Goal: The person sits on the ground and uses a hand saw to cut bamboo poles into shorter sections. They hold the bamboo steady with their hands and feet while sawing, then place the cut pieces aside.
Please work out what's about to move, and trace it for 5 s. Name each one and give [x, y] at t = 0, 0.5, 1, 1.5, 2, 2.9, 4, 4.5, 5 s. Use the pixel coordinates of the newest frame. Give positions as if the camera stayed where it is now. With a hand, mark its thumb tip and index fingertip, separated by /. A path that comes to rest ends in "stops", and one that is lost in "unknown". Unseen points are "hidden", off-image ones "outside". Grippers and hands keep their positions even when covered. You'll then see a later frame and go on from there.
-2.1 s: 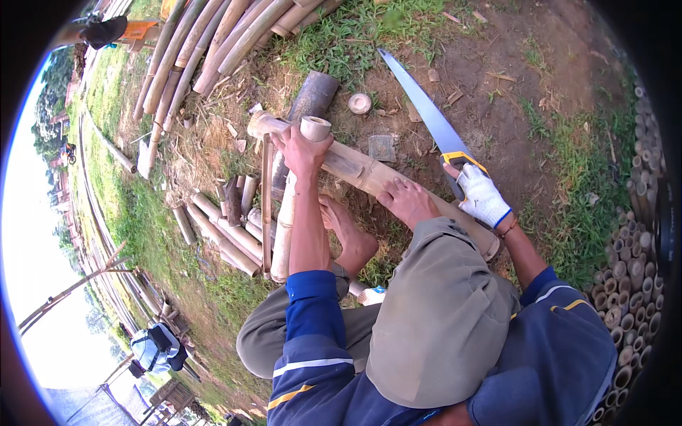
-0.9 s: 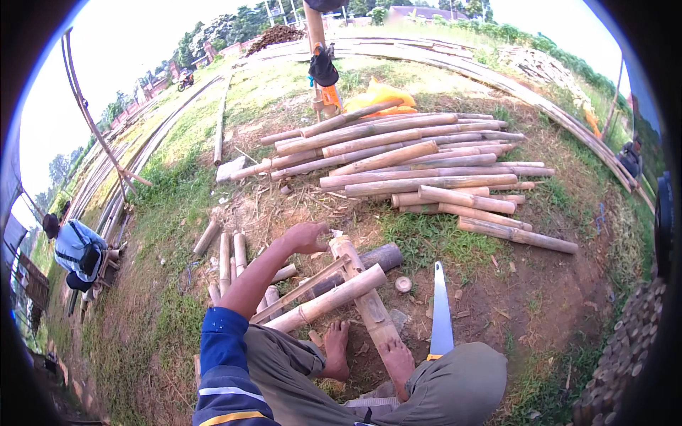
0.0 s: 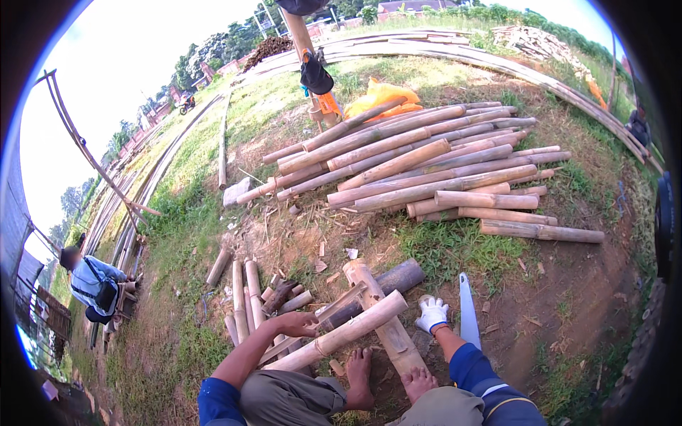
pale thick bamboo section: [337, 339] [337, 339] [337, 339] [337, 339] [337, 339] [332, 348] outside outside outside
small round bamboo offcut: [424, 301] [429, 303] [449, 300] [387, 332] [299, 286] [320, 307] stops
left hand: [319, 336]/[316, 320] [338, 331]/[337, 315] [365, 322]/[365, 305] [381, 341]/[383, 323] [294, 289]/[279, 283] [322, 367]/[309, 357] outside outside [304, 389]/[294, 379]
right hand: [418, 319]/[423, 302] [428, 317]/[432, 301] [454, 299]/[458, 298] [396, 336]/[390, 332] [397, 383]/[394, 371] [400, 378]/[395, 366] [410, 367]/[407, 355] [413, 369]/[411, 356] [404, 372]/[404, 359]

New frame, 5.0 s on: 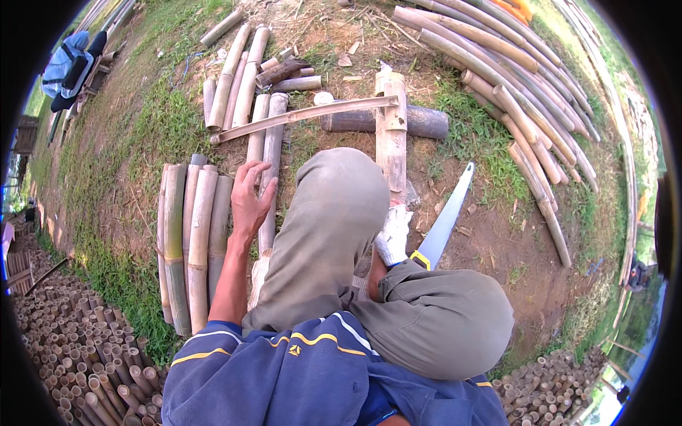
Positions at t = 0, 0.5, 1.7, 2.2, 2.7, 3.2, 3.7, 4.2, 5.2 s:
tan bamboo pole: [535, 162] [535, 162] [535, 162] [535, 162] [535, 162] [535, 162] [535, 171] [521, 171] [528, 123]
left hand: [273, 181]/[267, 165] [296, 211]/[245, 143] [423, 301]/[568, 210] [510, 275]/[640, 185] unknown
right hand: [378, 215]/[385, 201] [385, 228]/[393, 214] [371, 214]/[380, 201] [369, 213]/[378, 201] [399, 229]/[411, 220] [484, 249]/[487, 235] [503, 124]/[506, 119] [491, 156]/[488, 148] [525, 89]/[541, 69]

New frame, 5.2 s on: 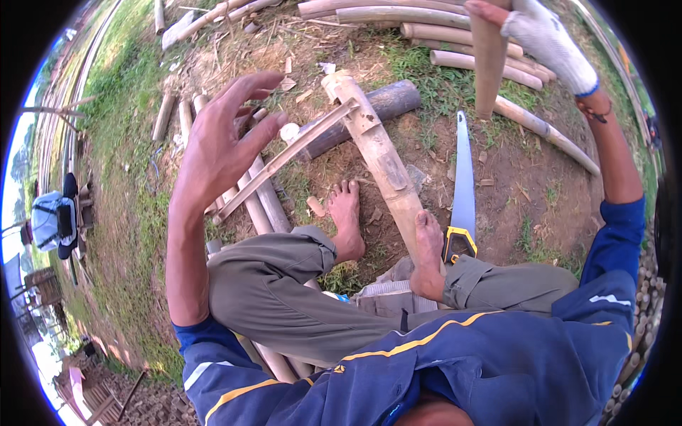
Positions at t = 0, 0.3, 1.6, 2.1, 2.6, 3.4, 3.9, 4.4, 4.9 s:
thin split bamboo strip: [283, 158] [283, 158] [301, 166] [305, 171] [309, 171] [300, 135] [272, 95] [236, 44] [294, 170]
tan bamboo pole: [488, 48] [422, 71] [317, 174] [317, 176] [322, 174] [325, 143] [193, 63] [242, 87] [306, 168]
left hand: [285, 115]/[279, 79] [302, 143]/[281, 70] [318, 159]/[324, 136] [330, 166]/[319, 142] [339, 158]/[332, 139] [307, 183]/[287, 133] [267, 119]/[213, 67] [287, 113]/[227, 72] [326, 168]/[314, 135]

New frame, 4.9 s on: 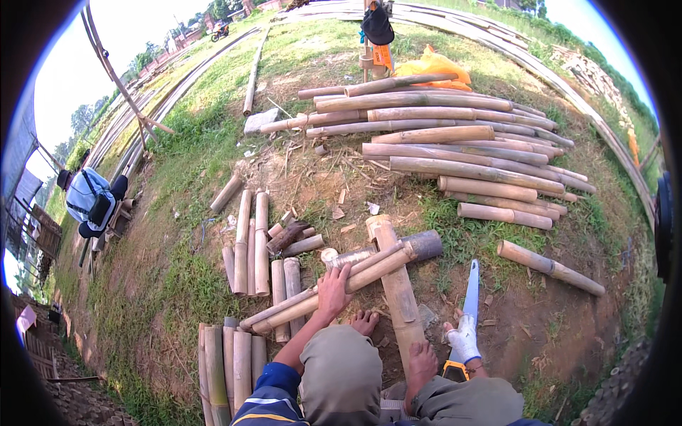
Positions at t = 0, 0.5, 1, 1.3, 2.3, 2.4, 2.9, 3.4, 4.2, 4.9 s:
hand saw with yellow and black handle: [470, 309] [467, 323] [465, 326] [476, 346] [425, 314] [423, 313] [427, 317] [423, 315] [421, 306] [424, 277]
left hand: [350, 294]/[348, 264] [350, 296]/[349, 275] [350, 297]/[347, 278] [347, 296]/[350, 274] [347, 293]/[349, 278] [347, 294]/[349, 278] [346, 294]/[348, 278] [346, 293]/[349, 278] [344, 294]/[346, 277] [371, 294]/[359, 270]
right hand: [445, 327]/[457, 310] [454, 372]/[462, 364] [441, 382]/[448, 375] [463, 379]/[474, 373] [422, 374]/[433, 348] [421, 374]/[432, 347] [423, 378]/[435, 347] [424, 374]/[436, 348] [421, 352]/[431, 328] [428, 336]/[438, 317]

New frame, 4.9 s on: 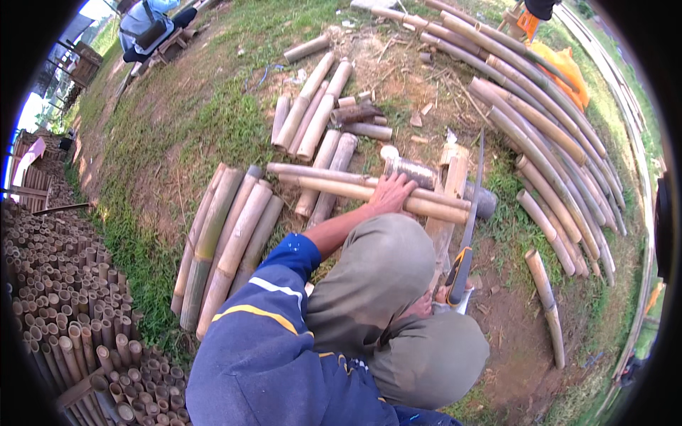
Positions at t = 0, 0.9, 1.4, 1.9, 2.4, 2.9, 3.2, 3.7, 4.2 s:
hand saw with yellow and black handle: [470, 229] [458, 245] [464, 238] [462, 253] [459, 259] [455, 257] [454, 254] [457, 260] [470, 224]
thin split bamboo strip: [368, 181] [404, 154] [355, 148] stops
tan bamboo pole: [373, 195] [390, 187] [380, 194] [379, 193] [382, 191] [377, 197] stops
left hand: [409, 212]/[411, 182] [439, 207]/[442, 182] [443, 223]/[440, 195] [443, 223]/[439, 195] [453, 223]/[434, 193] [449, 218]/[428, 192] [452, 215]/[428, 190] stops
right hand: [437, 285]/[454, 272] [426, 288]/[452, 271] [439, 296]/[460, 281] [432, 316]/[455, 301] [426, 312]/[455, 297] [430, 314]/[455, 295] [423, 309]/[453, 290] [430, 321]/[456, 298] [446, 284]/[470, 262]

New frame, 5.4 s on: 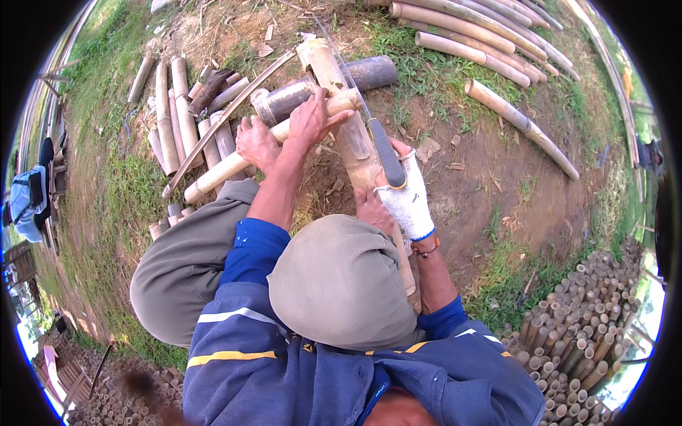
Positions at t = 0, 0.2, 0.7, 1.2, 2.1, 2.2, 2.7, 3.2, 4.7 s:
hand saw with yellow and black handle: [362, 104] [369, 124] [356, 84] [364, 98] [380, 173] [397, 199] [393, 193] [383, 165] [363, 100]
left hand: [355, 112]/[324, 99] [352, 109]/[321, 97] [357, 114]/[326, 99] [358, 110]/[324, 97] [349, 117]/[316, 104] [352, 116]/[320, 104] [351, 110]/[318, 98] [348, 109]/[318, 95] [336, 108]/[309, 83]
right hand: [373, 184]/[388, 140] [381, 209]/[395, 167] [372, 168]/[384, 126] [385, 174]/[396, 141] [375, 217]/[387, 191] [398, 249]/[411, 219] [405, 268]/[418, 237] [395, 239]/[406, 202] [362, 165]/[373, 123]

